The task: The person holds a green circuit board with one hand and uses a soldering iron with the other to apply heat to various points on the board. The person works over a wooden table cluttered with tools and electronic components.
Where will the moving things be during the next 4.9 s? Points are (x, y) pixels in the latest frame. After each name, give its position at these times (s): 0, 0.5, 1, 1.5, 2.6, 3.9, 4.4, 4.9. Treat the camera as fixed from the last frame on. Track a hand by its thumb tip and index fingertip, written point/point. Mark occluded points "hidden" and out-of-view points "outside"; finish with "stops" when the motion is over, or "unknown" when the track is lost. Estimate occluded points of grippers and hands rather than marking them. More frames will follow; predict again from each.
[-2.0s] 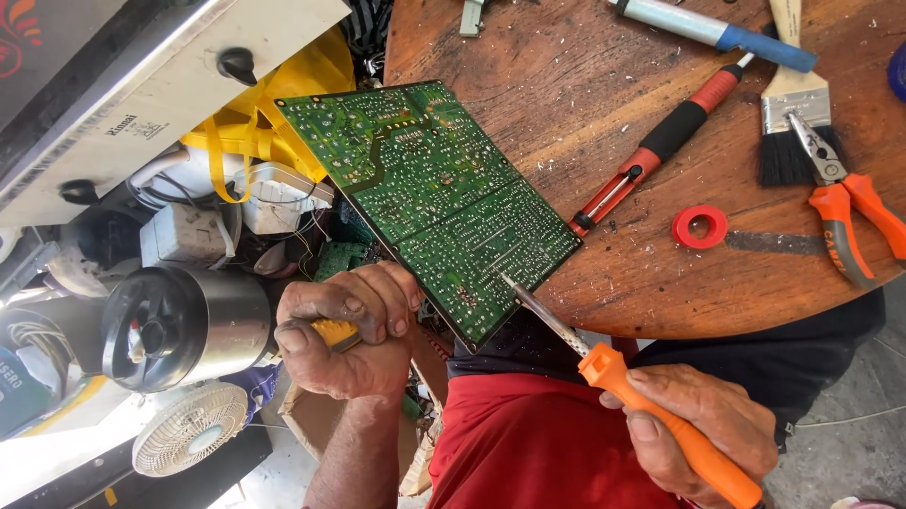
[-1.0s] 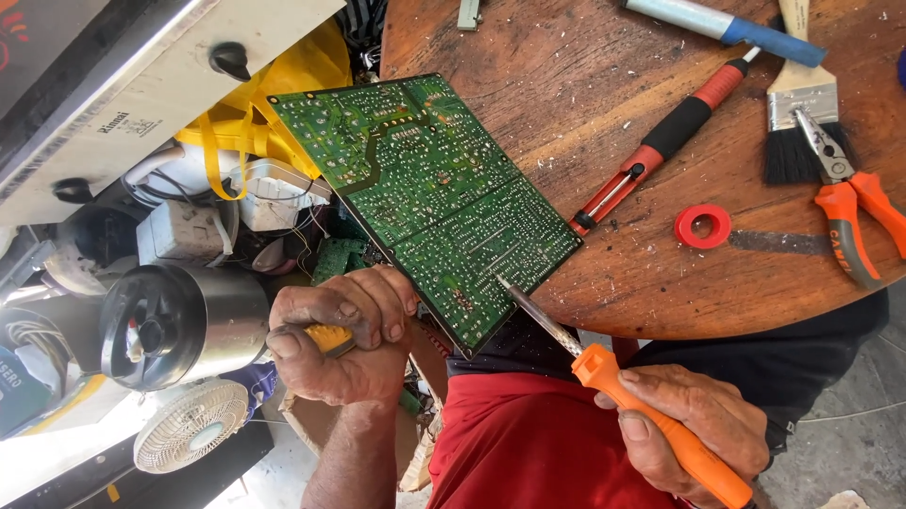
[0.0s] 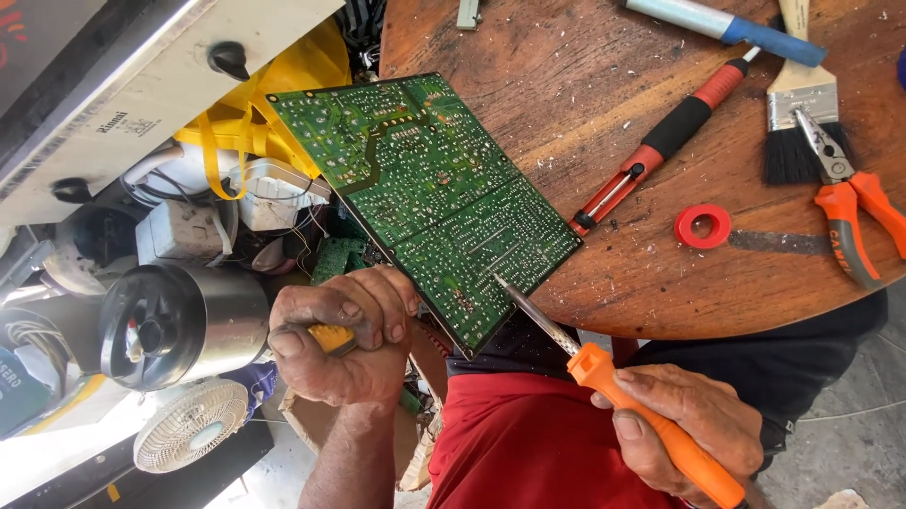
orange soldering iron: (619, 390) (621, 394) (619, 395) (611, 394) (598, 366) (619, 391) stops
right hand: (618, 406)/(621, 372) (622, 409)/(624, 379) (621, 411)/(623, 381) (610, 409)/(612, 379) (595, 383)/(605, 354) (614, 409)/(622, 377) stops

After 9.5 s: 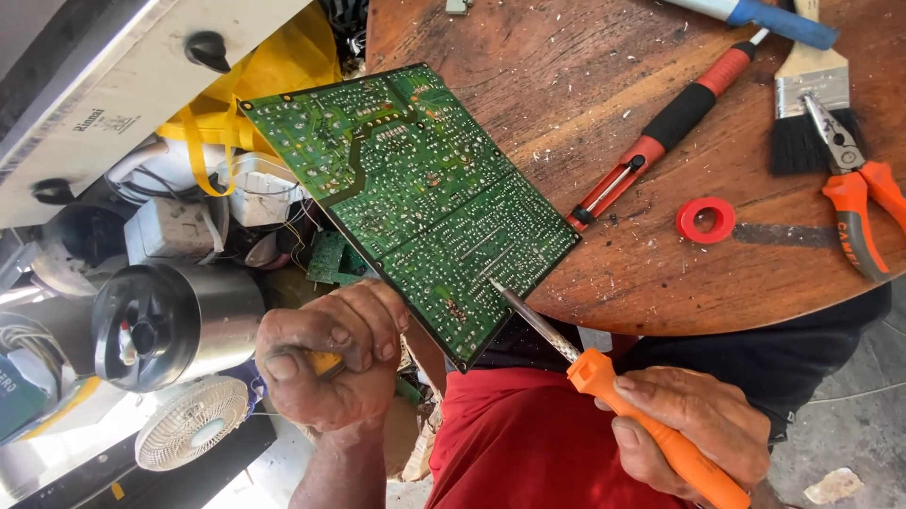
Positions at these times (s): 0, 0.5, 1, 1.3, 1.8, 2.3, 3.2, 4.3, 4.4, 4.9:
green circuit board: (416, 204) (411, 177) (424, 112) (432, 99) (439, 98) (441, 97) (433, 135) (421, 197) stops
orange soldering iron: (620, 396) (648, 322) (603, 254) (585, 243) (575, 241) (581, 241) (597, 344) (601, 406) stops
yellow screwdriver with blue cap: (323, 362) (292, 309) (253, 183) (255, 159) (262, 155) (264, 151) (278, 239) (322, 351) stops
left hand: (283, 362)/(336, 353) (256, 294)/(306, 304) (236, 157)/(263, 177) (241, 135)/(267, 154) (249, 131)/(274, 150) (250, 127)/(274, 146) (252, 217)/(286, 232) (284, 339)/(330, 340) stops
right hand: (621, 409)/(626, 378) (664, 358)/(661, 309) (611, 275)/(613, 244) (592, 263)/(597, 231) (578, 256)/(584, 234) (585, 254)/(591, 232) (599, 378)/(613, 335) (617, 438)/(612, 403) (621, 434)/(620, 401) (617, 442)/(614, 410)

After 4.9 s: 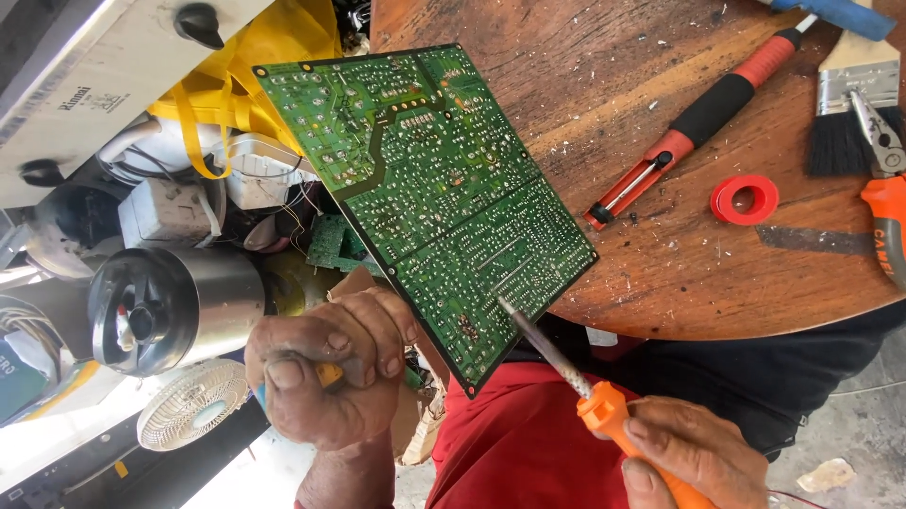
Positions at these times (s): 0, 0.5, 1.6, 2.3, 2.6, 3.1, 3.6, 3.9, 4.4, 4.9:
green circuit board: (433, 199) (437, 201) (458, 224) (430, 170) (432, 173) (446, 198) (470, 176) (484, 162) (483, 187) (484, 195)
orange soldering iron: (614, 423) (619, 418) (605, 352) (677, 270) (673, 265) (658, 268) (674, 253) (679, 252) (747, 294) (735, 415)
yellow screwdriver with blue cap: (326, 373) (331, 375) (328, 416) (428, 359) (406, 345) (368, 397) (412, 356) (453, 288) (432, 312) (385, 363)
left hand: (285, 366)/(334, 358) (287, 367)/(336, 358) (322, 397)/(380, 367) (513, 353)/(508, 322) (483, 335)/(483, 317) (428, 406)/(440, 366) (501, 345)/(471, 322) (557, 265)/(512, 272) (576, 277)/(508, 292) (518, 291)/(450, 331)
right hand: (632, 456)/(630, 424) (631, 448)/(636, 414) (552, 428)/(612, 402) (630, 306)/(683, 301) (632, 297)/(680, 293) (624, 299)/(666, 299) (635, 285)/(681, 279) (638, 288)/(680, 277) (696, 376)/(758, 323) (734, 459)/(753, 415)

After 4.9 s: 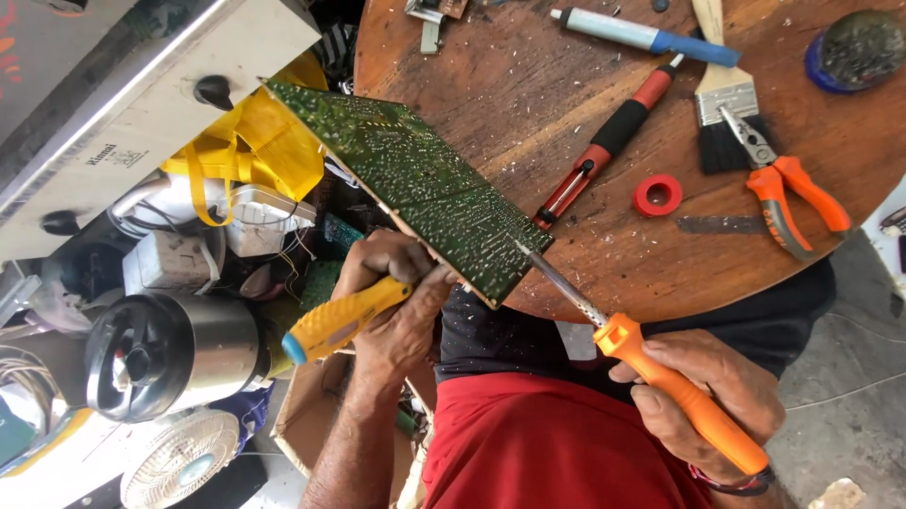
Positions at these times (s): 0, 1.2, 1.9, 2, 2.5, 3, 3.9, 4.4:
green circuit board: (418, 184) (396, 212) (394, 210) (393, 212) (395, 209) stops
orange soldering iron: (637, 353) (573, 357) (572, 358) (575, 358) (576, 354) (576, 355) (579, 354) (561, 328)
yellow screwdriver with blue cap: (344, 320) (329, 349) (326, 347) stops
left hand: (451, 260)/(398, 294) (402, 312)/(376, 321) (403, 312)/(375, 317) (399, 312)/(372, 319) (400, 310)/(374, 317) stops
right hand: (639, 390)/(651, 352) (574, 380)/(571, 344) (573, 379)/(573, 347) (583, 380)/(573, 341) (580, 378)/(576, 342) (579, 372)/(576, 342) (584, 375)/(576, 336) (557, 339)/(563, 318)

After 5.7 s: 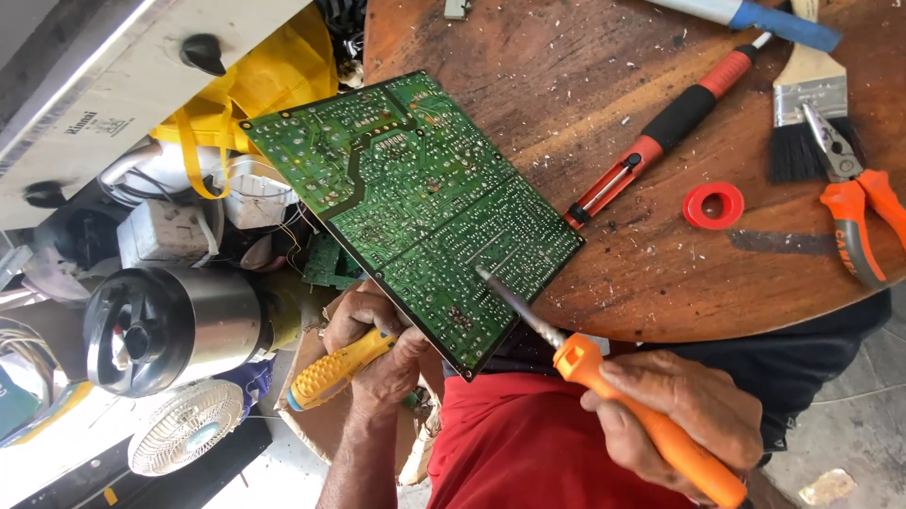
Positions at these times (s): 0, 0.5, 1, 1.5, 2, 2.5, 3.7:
orange soldering iron: (607, 383) (634, 397) (625, 393) (628, 390) (627, 397) (630, 397) (634, 391)
right hand: (602, 396)/(605, 370) (639, 427)/(638, 381) (631, 413)/(626, 373) (632, 409)/(631, 373) (626, 419)/(627, 383) (635, 430)/(631, 382) (637, 415)/(635, 376)

